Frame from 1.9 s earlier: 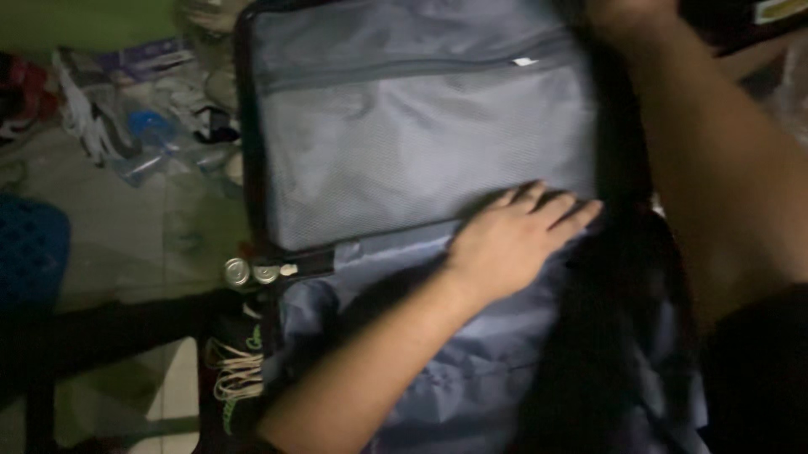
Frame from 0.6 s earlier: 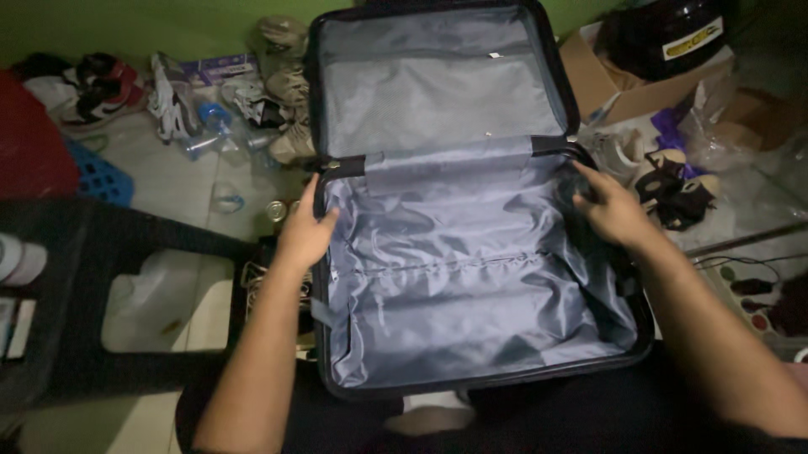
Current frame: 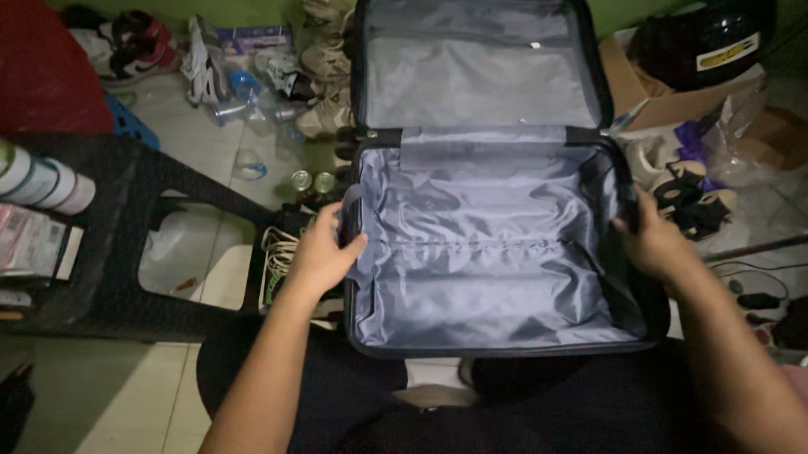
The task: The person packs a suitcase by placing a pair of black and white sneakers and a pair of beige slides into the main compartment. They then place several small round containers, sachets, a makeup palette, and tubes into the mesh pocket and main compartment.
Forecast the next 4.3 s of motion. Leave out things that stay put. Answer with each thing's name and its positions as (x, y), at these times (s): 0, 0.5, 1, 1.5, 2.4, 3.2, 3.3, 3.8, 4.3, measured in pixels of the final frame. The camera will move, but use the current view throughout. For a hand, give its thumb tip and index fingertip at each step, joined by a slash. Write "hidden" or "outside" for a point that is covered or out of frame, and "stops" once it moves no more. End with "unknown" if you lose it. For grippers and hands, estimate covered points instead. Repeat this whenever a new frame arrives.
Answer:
black suitcase with gray lining: (486, 174) (488, 182) (488, 190) (476, 170) stops
left hand: (364, 241)/(338, 205) (357, 247)/(340, 210) (357, 243)/(339, 213) (386, 86)/(378, 60) (410, 104)/(386, 57) (406, 107)/(388, 61) stops
right hand: (615, 229)/(641, 189) (622, 235)/(642, 198) (623, 239)/(644, 201) (446, 64)/(449, 48) (367, 21)/(362, 17) (474, 0)/(471, 5) (498, 16)/(496, 16) (593, 25)/(596, 23) (514, 39)/(522, 42)

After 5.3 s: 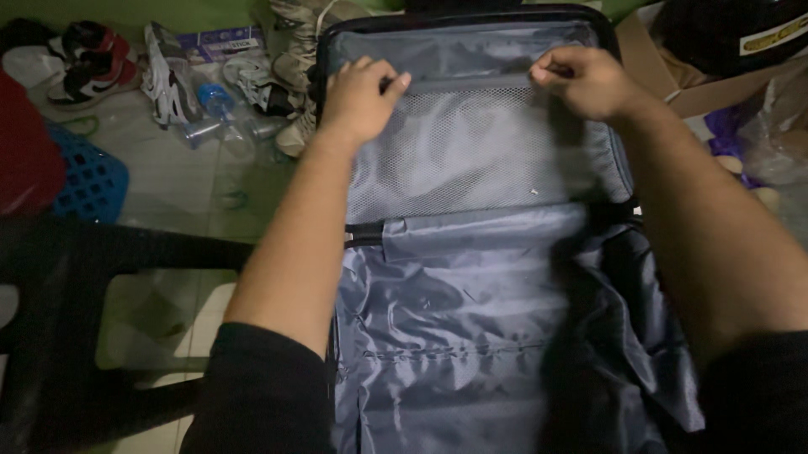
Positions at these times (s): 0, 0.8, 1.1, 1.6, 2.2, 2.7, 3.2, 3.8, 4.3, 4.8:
jar with green lid: outside outside outside outside outside outside (18, 179) (434, 181) (462, 149) (476, 140)
left hand: (407, 82)/(392, 82) (393, 168)/(391, 131) (411, 211)/(399, 170) (390, 212)/(380, 175) outside outside (29, 171)/outside (448, 200)/(444, 144) (463, 186)/(453, 105) (401, 130)/(392, 84)
right hand: (533, 76)/(534, 77) (537, 159)/(540, 115) (500, 188)/(503, 152) (495, 180)/(503, 159) (499, 187)/(508, 171) (498, 187)/(505, 174) (501, 192)/(505, 178) (483, 172)/(472, 151) (482, 157)/(474, 127) (493, 144)/(486, 116)

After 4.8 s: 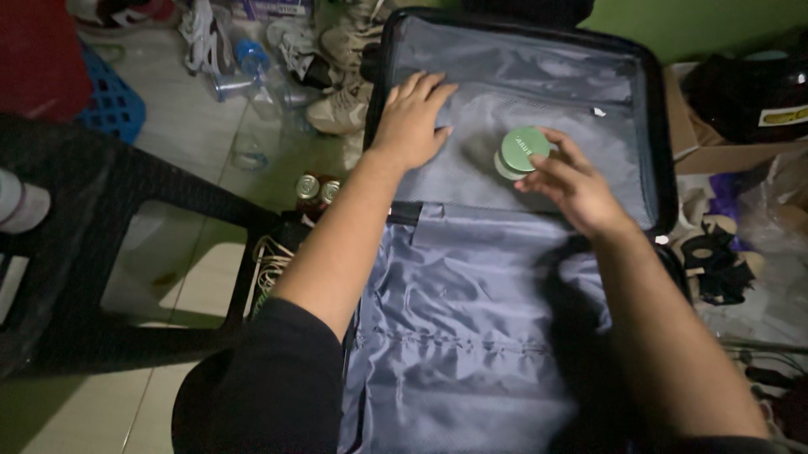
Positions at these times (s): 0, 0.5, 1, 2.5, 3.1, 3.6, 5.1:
jar with green lid: (523, 151) (489, 217) (438, 269) (424, 278) (399, 289) (399, 289) hidden
white jar with blue label: (4, 198) (4, 198) (4, 198) (4, 198) (4, 198) outside (497, 302)
left hand: (449, 129)/(453, 83) (467, 247)/(475, 198) (440, 304)/(430, 245) (421, 290)/(427, 276) (115, 205)/(78, 158) outside (487, 293)/(496, 274)
right hand: (540, 158)/(534, 132) (513, 223)/(507, 193) (454, 301)/(449, 235) (419, 297)/(435, 273) (447, 340)/(444, 295) (483, 362)/(475, 331) (497, 335)/(508, 293)

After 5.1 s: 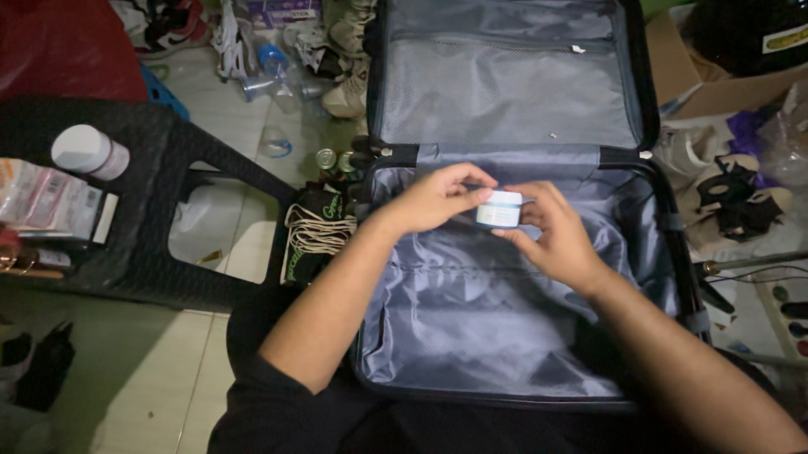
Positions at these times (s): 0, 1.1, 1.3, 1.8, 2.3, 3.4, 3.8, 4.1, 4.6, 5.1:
white jar with blue label: (500, 209) (493, 196) (479, 201) (464, 202) (449, 210) (458, 208) stops
white jar with pink label: (91, 153) (91, 153) (91, 153) (91, 153) (91, 153) (123, 156) (151, 100) (370, 123) (520, 208) (520, 200)
left hand: (488, 199)/(497, 185) (428, 208)/(431, 188) (421, 222)/(426, 194) (424, 221)/(422, 203) (418, 219)/(413, 208) (121, 162)/(95, 132) (175, 129)/(160, 75) (381, 153)/(376, 77) (503, 196)/(509, 169) (499, 216)/(508, 182)
right hand: (500, 232)/(506, 192) (486, 222)/(495, 186) (475, 225)/(484, 192) (460, 225)/(466, 193) (450, 233)/(450, 207) (487, 259)/(481, 233) (485, 257)/(485, 232) (498, 242)/(497, 196) (507, 226)/(514, 188) (510, 224)/(524, 184)

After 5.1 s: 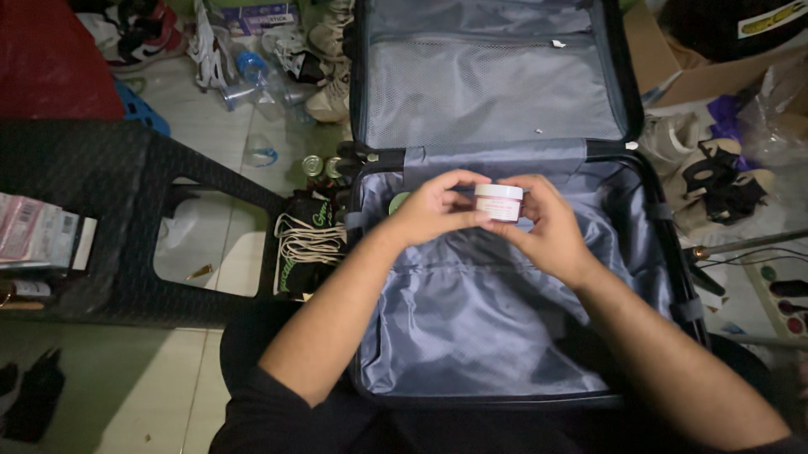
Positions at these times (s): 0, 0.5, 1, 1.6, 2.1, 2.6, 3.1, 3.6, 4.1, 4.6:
black suitcase with gray lining: (502, 192) (502, 192) (502, 192) (502, 192) (502, 192) (502, 192) (500, 200) (494, 196) (493, 202) (484, 193)
white jar with pink label: (499, 203) (498, 197) (493, 203) (482, 206) (481, 207) (472, 216) stops
left hand: (480, 219)/(488, 184) (480, 218)/(486, 171) (411, 221)/(411, 207) (401, 229)/(405, 208) (402, 230)/(404, 207) (392, 213)/(386, 198) (371, 291)/(338, 230) (356, 285)/(359, 238) (351, 294)/(348, 240) (374, 180)/(355, 133)
right hand: (492, 226)/(503, 186) (502, 213)/(501, 180) (489, 226)/(499, 195) (479, 231)/(484, 200) (480, 233)/(486, 195) (552, 201)/(561, 181) (640, 232)/(676, 195) (632, 233)/(655, 210) (632, 246)/(647, 222) (611, 161)/(631, 121)

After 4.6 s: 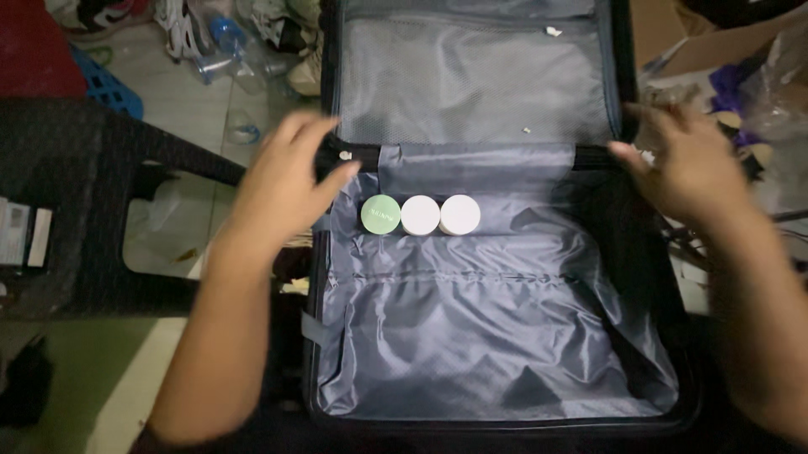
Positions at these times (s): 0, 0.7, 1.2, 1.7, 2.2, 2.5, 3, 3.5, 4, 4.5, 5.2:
small peach and orange box: hidden outside outside outside outside (109, 77) (460, 136) (462, 148) (482, 146) (500, 122) outside
left hand: (352, 177)/(330, 122) (406, 149)/(396, 106) (171, 167)/(136, 123) outside outside (178, 101)/(126, 56) (444, 98)/(464, 116) (446, 124)/(463, 132) (468, 178)/(470, 112) (426, 44)/outside outside/(374, 2)
right hand: (617, 158)/(643, 113) (564, 143)/(565, 125) (560, 148)/(559, 136) (559, 145)/(558, 136) (567, 142)/(569, 127) (555, 150)/(564, 113) (491, 166)/(490, 94) (490, 178)/(488, 115) (519, 153)/(508, 109) (511, 130)/(519, 87) outside

